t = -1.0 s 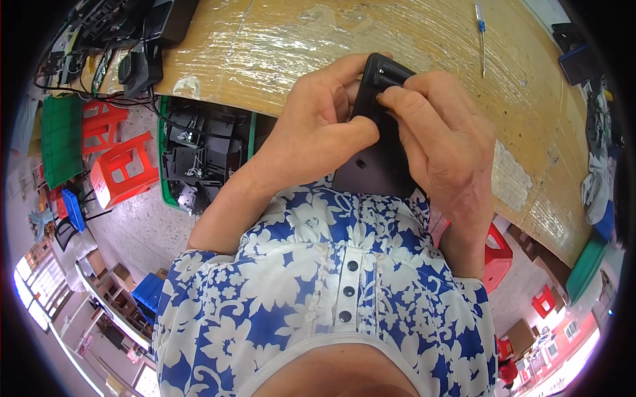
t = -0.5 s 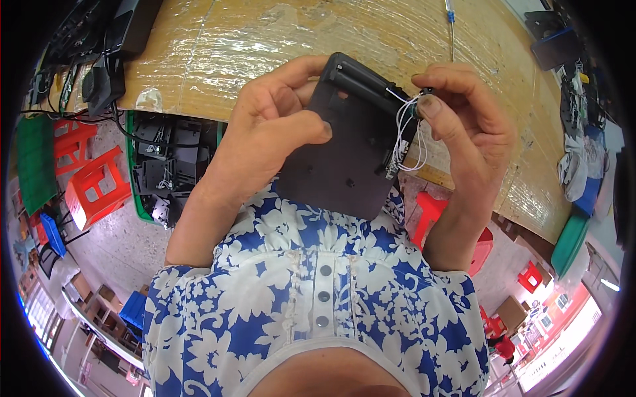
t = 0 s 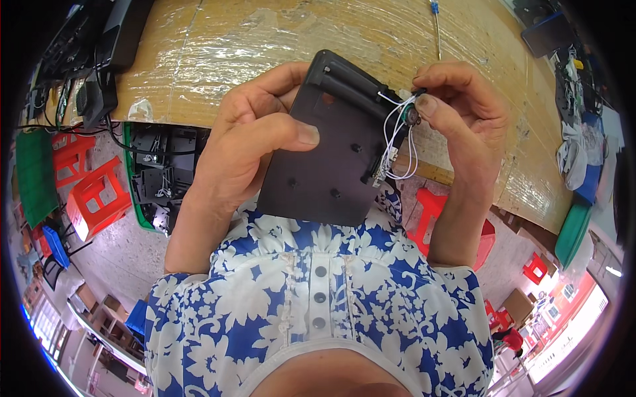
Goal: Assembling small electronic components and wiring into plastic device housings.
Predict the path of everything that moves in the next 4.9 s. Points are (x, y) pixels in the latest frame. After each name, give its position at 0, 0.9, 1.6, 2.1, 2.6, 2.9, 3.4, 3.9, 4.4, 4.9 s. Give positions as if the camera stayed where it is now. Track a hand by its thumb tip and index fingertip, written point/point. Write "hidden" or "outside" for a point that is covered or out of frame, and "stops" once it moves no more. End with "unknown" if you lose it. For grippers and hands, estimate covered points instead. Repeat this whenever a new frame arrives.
black plastic device housing: (333, 139) (318, 170) (317, 176) (323, 180) (316, 182) (321, 176) (317, 172) (310, 174) (317, 174) (312, 182)
white wire harness with small circuit boards: (399, 137) (382, 185) (378, 187) (389, 192) (385, 193) (384, 179) (389, 178) (380, 169) (383, 167) (367, 175)
left hand: (306, 134)/(335, 76) (340, 138)/(356, 123) (353, 125)/(361, 126) (373, 149)/(379, 137) (364, 154)/(368, 140) (368, 156)/(368, 139) (367, 140)/(369, 130) (351, 129)/(353, 126) (341, 125)/(350, 120) (331, 142)/(339, 139)
right hand: (426, 99)/(421, 76) (408, 138)/(408, 127) (391, 153)/(395, 135) (404, 159)/(407, 144) (398, 154)/(404, 136) (397, 139)/(400, 122) (400, 126)/(403, 122) (386, 122)/(386, 120) (392, 124)/(386, 120) (380, 141)/(372, 134)

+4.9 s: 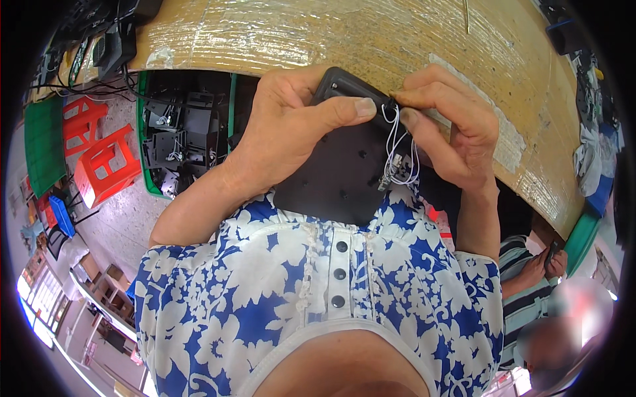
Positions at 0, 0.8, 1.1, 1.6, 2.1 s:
black plastic device housing: (340, 149) (311, 141) (310, 144) (309, 129) (313, 134)
white wire harness with small circuit boards: (399, 149) (378, 150) (373, 149) (370, 136) (371, 145)
left hand: (366, 108)/(373, 106) (352, 98)/(356, 88) (347, 100)/(350, 93) (350, 91)/(351, 79) (344, 105)/(342, 87)
right hand: (415, 114)/(409, 105) (392, 120)/(396, 95) (388, 118)/(390, 96) (386, 108)/(387, 80) (380, 121)/(389, 86)

